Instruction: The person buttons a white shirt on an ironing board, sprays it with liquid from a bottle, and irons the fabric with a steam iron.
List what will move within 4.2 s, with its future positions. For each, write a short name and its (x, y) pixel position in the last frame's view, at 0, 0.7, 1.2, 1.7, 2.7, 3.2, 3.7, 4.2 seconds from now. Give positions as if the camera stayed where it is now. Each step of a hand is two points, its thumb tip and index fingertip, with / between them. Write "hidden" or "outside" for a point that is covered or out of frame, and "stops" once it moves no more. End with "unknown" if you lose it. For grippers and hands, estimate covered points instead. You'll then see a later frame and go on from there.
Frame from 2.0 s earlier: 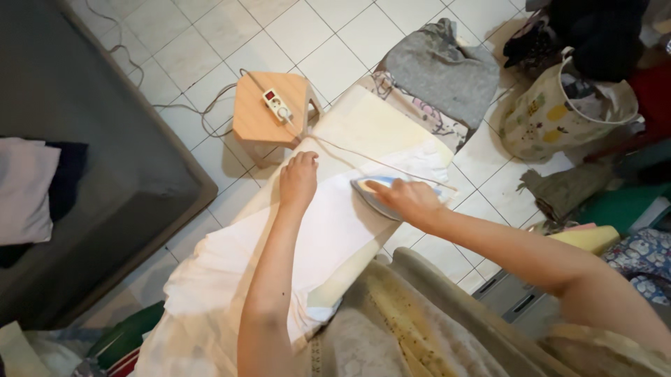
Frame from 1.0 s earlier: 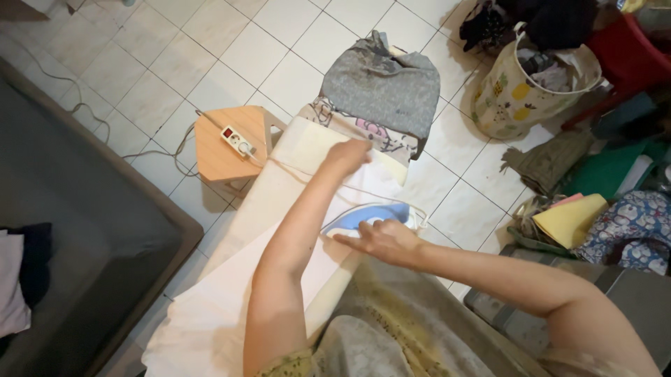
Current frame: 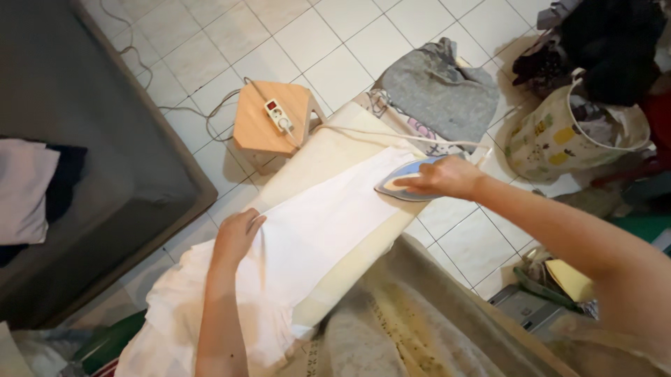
blue and white steam iron: (419, 179) (336, 156) (295, 153) (252, 160) (314, 131) (254, 160) (317, 175) (382, 161)
white long-sleeved shirt: (257, 267) (207, 271) (184, 274) (187, 264) (199, 254) (197, 259) (213, 250) (230, 243)
left hand: (266, 220)/(258, 219) (215, 216)/(211, 216) (176, 216)/(177, 215) (150, 208)/(154, 205) (149, 217)/(149, 218) (149, 216)/(147, 218) (157, 209)/(156, 210) (204, 200)/(187, 187)
right hand: (413, 189)/(395, 182) (339, 159)/(314, 169) (297, 160)/(272, 169) (250, 171)/(231, 173) (314, 142)/(295, 140) (250, 173)/(235, 171) (310, 175)/(290, 161) (374, 142)/(371, 124)

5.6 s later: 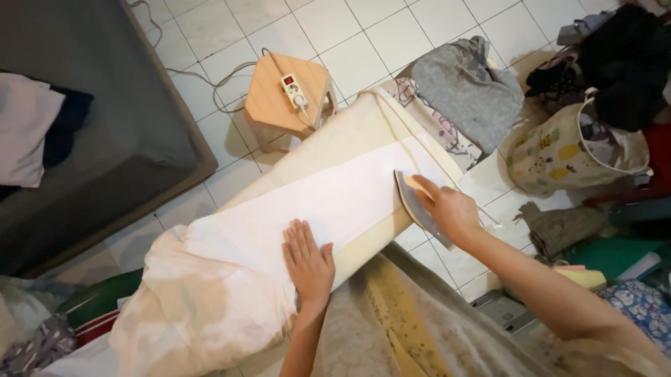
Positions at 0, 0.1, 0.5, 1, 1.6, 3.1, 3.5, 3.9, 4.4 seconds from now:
blue and white steam iron: (425, 206) (418, 190) (407, 182) (376, 154) (364, 167) (291, 255) (251, 237) (280, 258) (238, 203)
white long-sleeved shirt: (257, 257) (257, 257) (257, 257) (257, 257) (257, 257) (249, 270) (249, 270) (242, 262) (236, 258)
left hand: (329, 242)/(303, 222) (329, 243)/(302, 224) (327, 239)/(294, 225) (324, 233)/(288, 222) (275, 224)/(246, 213) (214, 222)/(209, 223) (204, 224)/(206, 222) (197, 226)/(202, 221) (182, 222)/(191, 217)
right hand: (416, 192)/(414, 173) (410, 178)/(408, 161) (399, 168)/(396, 151) (371, 140)/(369, 124) (358, 154)/(357, 138) (280, 248)/(273, 230) (242, 230)/(235, 215) (271, 252)/(262, 237) (224, 200)/(217, 188)

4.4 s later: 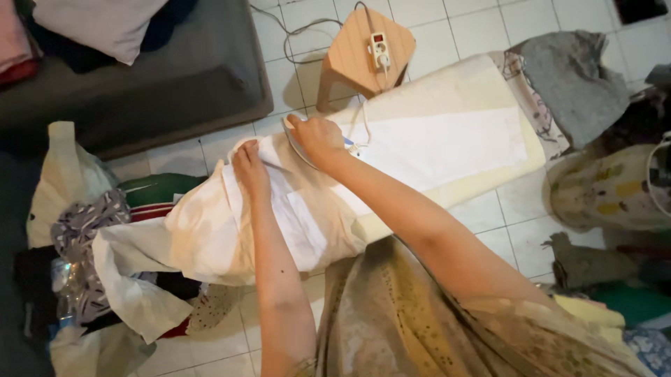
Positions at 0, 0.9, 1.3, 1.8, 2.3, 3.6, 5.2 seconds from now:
blue and white steam iron: (312, 145) (553, 149) (569, 146) (475, 129) (406, 129) (589, 148) outside
white long-sleeved shirt: (285, 199) (335, 192) (345, 196) (328, 193) (321, 196) (356, 198) (289, 278)
left hand: (250, 147)/(256, 146) (364, 146)/(345, 123) (328, 147)/(317, 143) (314, 138)/(309, 138) (312, 135)/(311, 136) (408, 143)/(405, 129) outside/(66, 339)
right hand: (302, 137)/(297, 124) (533, 131)/(537, 117) (537, 145)/(532, 127) (431, 146)/(418, 140) (375, 148)/(362, 142) (572, 130)/(573, 114) (507, 130)/(504, 126)

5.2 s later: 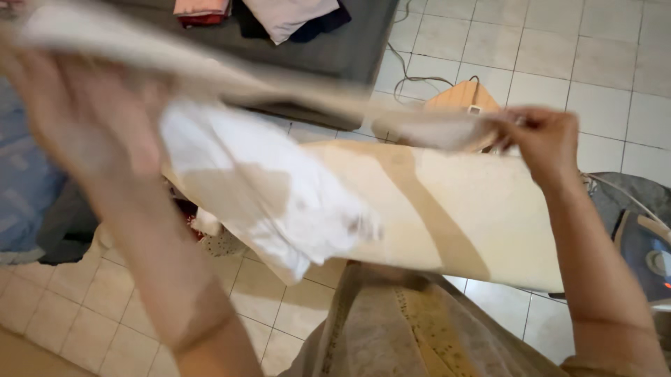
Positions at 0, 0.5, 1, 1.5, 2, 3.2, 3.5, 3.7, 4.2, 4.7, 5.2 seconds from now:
blue and white steam iron: (646, 257) (646, 257) (646, 257) (632, 181) (474, 125) (351, 167) (348, 169) (327, 201) (381, 212) (336, 205) (335, 210)
white long-sleeved shirt: (246, 147) (343, 135) (351, 155) (346, 164) (341, 179) (342, 182) (336, 192) (337, 189) (347, 188) (345, 177) (344, 174)
left hand: (33, 78)/(68, 39) (330, 168)/(313, 167) (321, 187)/(316, 179) (354, 132)/(356, 118) (350, 149)/(353, 140) (333, 173)/(326, 173) (332, 201)/(317, 194) (324, 200)/(315, 198) (327, 224)/(319, 226) (310, 222)/(306, 226) (303, 210)/(298, 219)
right hand: (503, 117)/(503, 113) (605, 162)/(613, 157) (548, 189)/(552, 185) (637, 190)/outside (488, 184)/(492, 166) (374, 206)/(367, 193) (380, 205)/(372, 192) (358, 233)/(350, 221) (426, 237)/(421, 215) (347, 234)/(338, 220) (363, 239)/(340, 228)

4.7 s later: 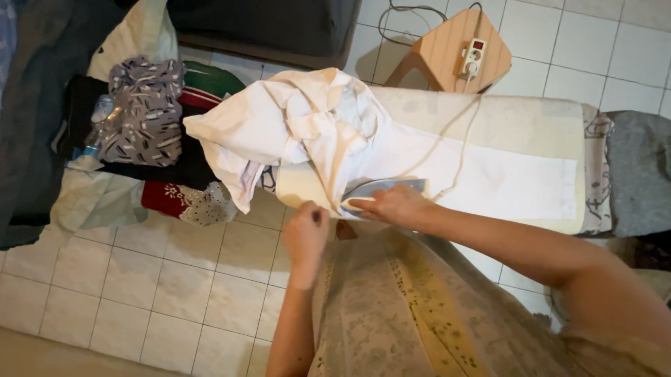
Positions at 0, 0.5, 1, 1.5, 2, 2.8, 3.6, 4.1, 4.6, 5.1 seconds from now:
blue and white steam iron: (384, 199) (385, 203) (402, 202) (471, 193) (487, 178) (492, 144) (486, 121) (538, 168) (598, 206) (605, 219)
white long-sleeved shirt: (356, 152) (356, 148) (369, 153) (360, 160) (354, 149) (387, 156) stops
left hand: (323, 207)/(319, 212) (314, 194)/(309, 205) (345, 181)/(340, 191) (339, 196)/(333, 203) (344, 190)/(338, 198) (380, 184)/(365, 166) (440, 151)/(427, 115) (478, 180)/(470, 144) (477, 174)/(466, 137) (484, 179)/(484, 143)
right hand: (366, 217)/(352, 202) (381, 220)/(354, 210) (396, 217)/(371, 203) (449, 205)/(438, 185) (462, 186)/(453, 166) (469, 146)/(462, 128) (478, 110)/(484, 93) (532, 156)/(537, 137) (589, 194)/(600, 174) (597, 208)/(606, 192)

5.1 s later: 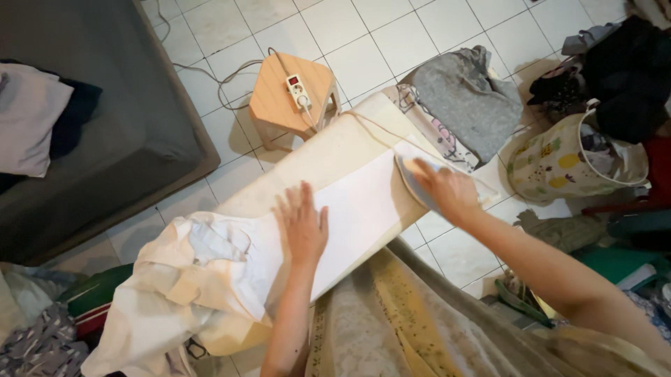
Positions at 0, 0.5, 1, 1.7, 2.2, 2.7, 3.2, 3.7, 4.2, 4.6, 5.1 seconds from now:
blue and white steam iron: (426, 182) (400, 169) (340, 186) (357, 149) (279, 188) (279, 197) (335, 152) (224, 222) (317, 225) (393, 150) (412, 142)
left hand: (327, 208)/(305, 185) (271, 206)/(249, 185) (246, 194)/(224, 172) (240, 248)/(217, 232) (236, 252)/(208, 237) (226, 231)/(200, 216) (257, 233)/(235, 215) (208, 278)/(175, 271) (235, 236)/(210, 222) (346, 203)/(333, 176) (328, 226)/(312, 205)
right hand: (417, 177)/(417, 160) (394, 176)/(381, 162) (341, 215)/(325, 212) (354, 163)/(338, 156) (272, 205)/(260, 198) (261, 204)/(252, 192) (332, 162)/(318, 153) (217, 238)/(206, 232) (311, 230)/(290, 227) (382, 138)/(384, 121) (399, 129)/(400, 115)

